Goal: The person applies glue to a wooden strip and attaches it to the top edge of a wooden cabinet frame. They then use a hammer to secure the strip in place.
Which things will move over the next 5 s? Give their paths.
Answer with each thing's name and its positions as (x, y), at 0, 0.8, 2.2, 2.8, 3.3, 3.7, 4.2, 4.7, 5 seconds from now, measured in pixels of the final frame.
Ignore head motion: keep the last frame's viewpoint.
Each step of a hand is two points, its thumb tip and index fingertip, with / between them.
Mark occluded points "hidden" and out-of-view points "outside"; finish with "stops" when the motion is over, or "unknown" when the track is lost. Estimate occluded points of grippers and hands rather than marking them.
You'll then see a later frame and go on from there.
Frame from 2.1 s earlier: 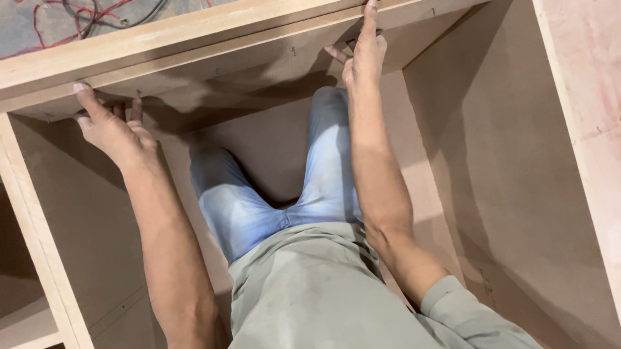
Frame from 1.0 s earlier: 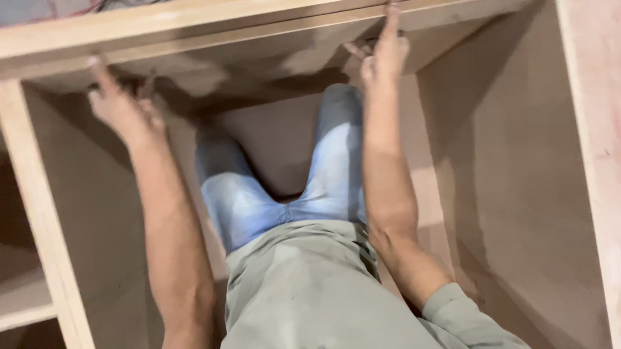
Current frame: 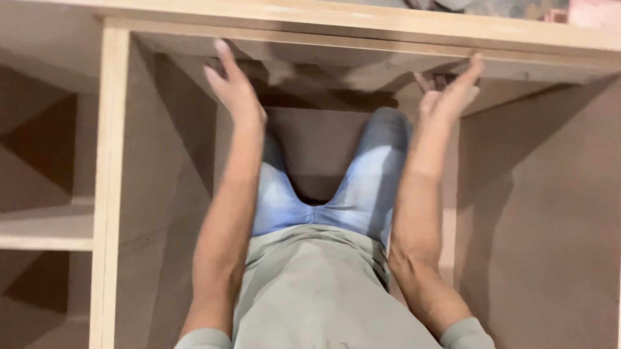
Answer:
long wooden strip with nails: (359, 58) (371, 58) (396, 64) (389, 59) (375, 57) (376, 55) (371, 59) (383, 56) (374, 49)
left hand: (221, 45)/(211, 50) (374, 60)/(384, 4) (376, 63)/(385, 6) (371, 59)/(383, 3) (259, 28)/(201, 18) (127, 16)/(159, 24) (122, 17)/(154, 24) (128, 18)/(159, 25) (343, 55)/(320, 8)
right hand: (480, 60)/(470, 60) (460, 63)/(489, 79) (601, 81)/outside (396, 59)/outside (393, 60)/outside (390, 62)/outside (391, 60)/outside (388, 61)/outside (391, 54)/outside

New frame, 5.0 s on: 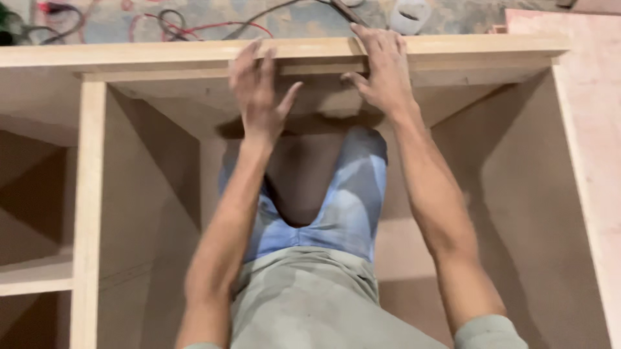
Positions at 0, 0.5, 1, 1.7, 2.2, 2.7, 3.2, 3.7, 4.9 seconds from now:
long wooden strip with nails: (325, 80) (325, 91) (332, 86) (337, 90) (337, 89) (332, 87) (335, 91) (335, 89) (327, 90)
left hand: (300, 88)/(270, 51) (303, 87)/(292, 41) (303, 88)/(289, 42) (302, 88)/(292, 43) (304, 88)/(291, 41) (165, 83)/(129, 112) (102, 80)/(133, 82) (105, 83)/(132, 83) (305, 89)/(293, 41)

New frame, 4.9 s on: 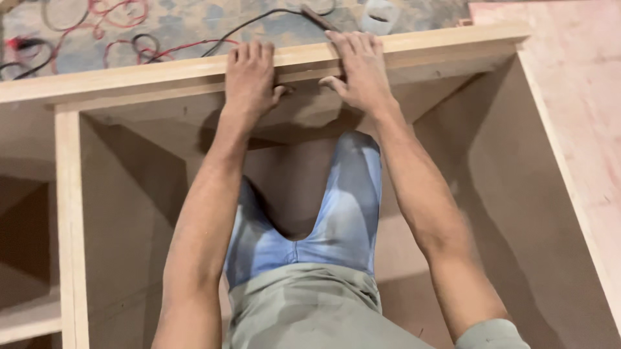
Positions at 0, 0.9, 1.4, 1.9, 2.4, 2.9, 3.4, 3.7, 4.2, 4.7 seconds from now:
left hand: (284, 90)/(266, 43) (286, 88)/(270, 45) (284, 94)/(267, 49) (285, 92)/(267, 45) (270, 76)/(228, 38) (75, 103)/(108, 107) (70, 104)/(100, 106) (213, 94)/(148, 106) (292, 87)/(270, 46) (290, 88)/(268, 46)

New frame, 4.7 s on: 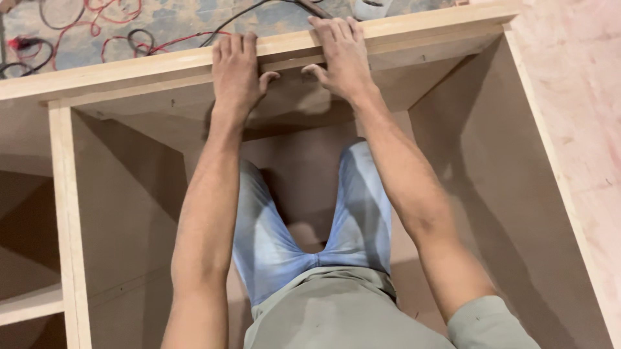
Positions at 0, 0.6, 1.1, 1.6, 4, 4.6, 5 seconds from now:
right hand: (304, 71)/(312, 18) (467, 42)/(472, 37) (508, 27)/(479, 29) (511, 27)/(483, 22) (466, 36)/(471, 37) (344, 80)/(334, 49) (332, 78)/(327, 57)

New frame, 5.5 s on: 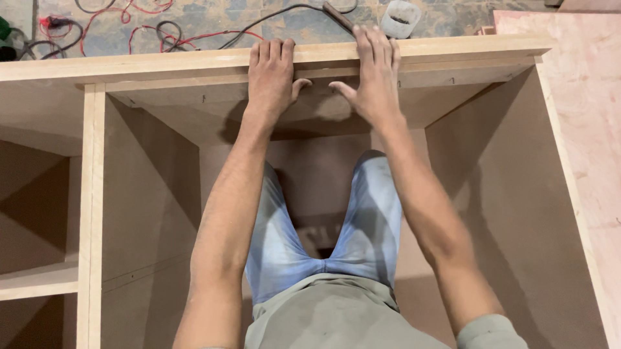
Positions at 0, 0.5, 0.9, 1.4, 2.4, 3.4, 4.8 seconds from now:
right hand: (334, 84)/(359, 30) (334, 82)/(361, 25) (334, 82)/(358, 28) (335, 83)/(359, 28) (209, 166)/(192, 145) (342, 81)/(366, 29) (342, 78)/(362, 36)

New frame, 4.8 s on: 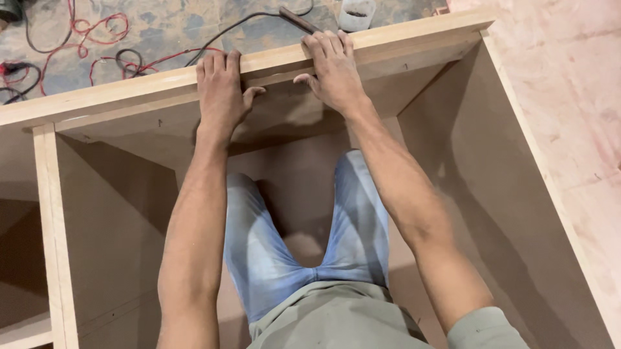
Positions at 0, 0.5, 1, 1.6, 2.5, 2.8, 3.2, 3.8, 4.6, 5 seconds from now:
long wooden strip with nails: (277, 92) (279, 91) (276, 96) (281, 90) (292, 89) (293, 86) (281, 88) (279, 89) (278, 90) (285, 92)
right hand: (295, 79)/(306, 34) (470, 57)/(455, 58) (490, 33)/(460, 38) (494, 27)/(462, 35) (484, 22)/(460, 31) (484, 20)/(461, 30) (483, 35)/(463, 35) (289, 95)/(290, 39) (285, 90)/(287, 43) (289, 91)/(289, 45)

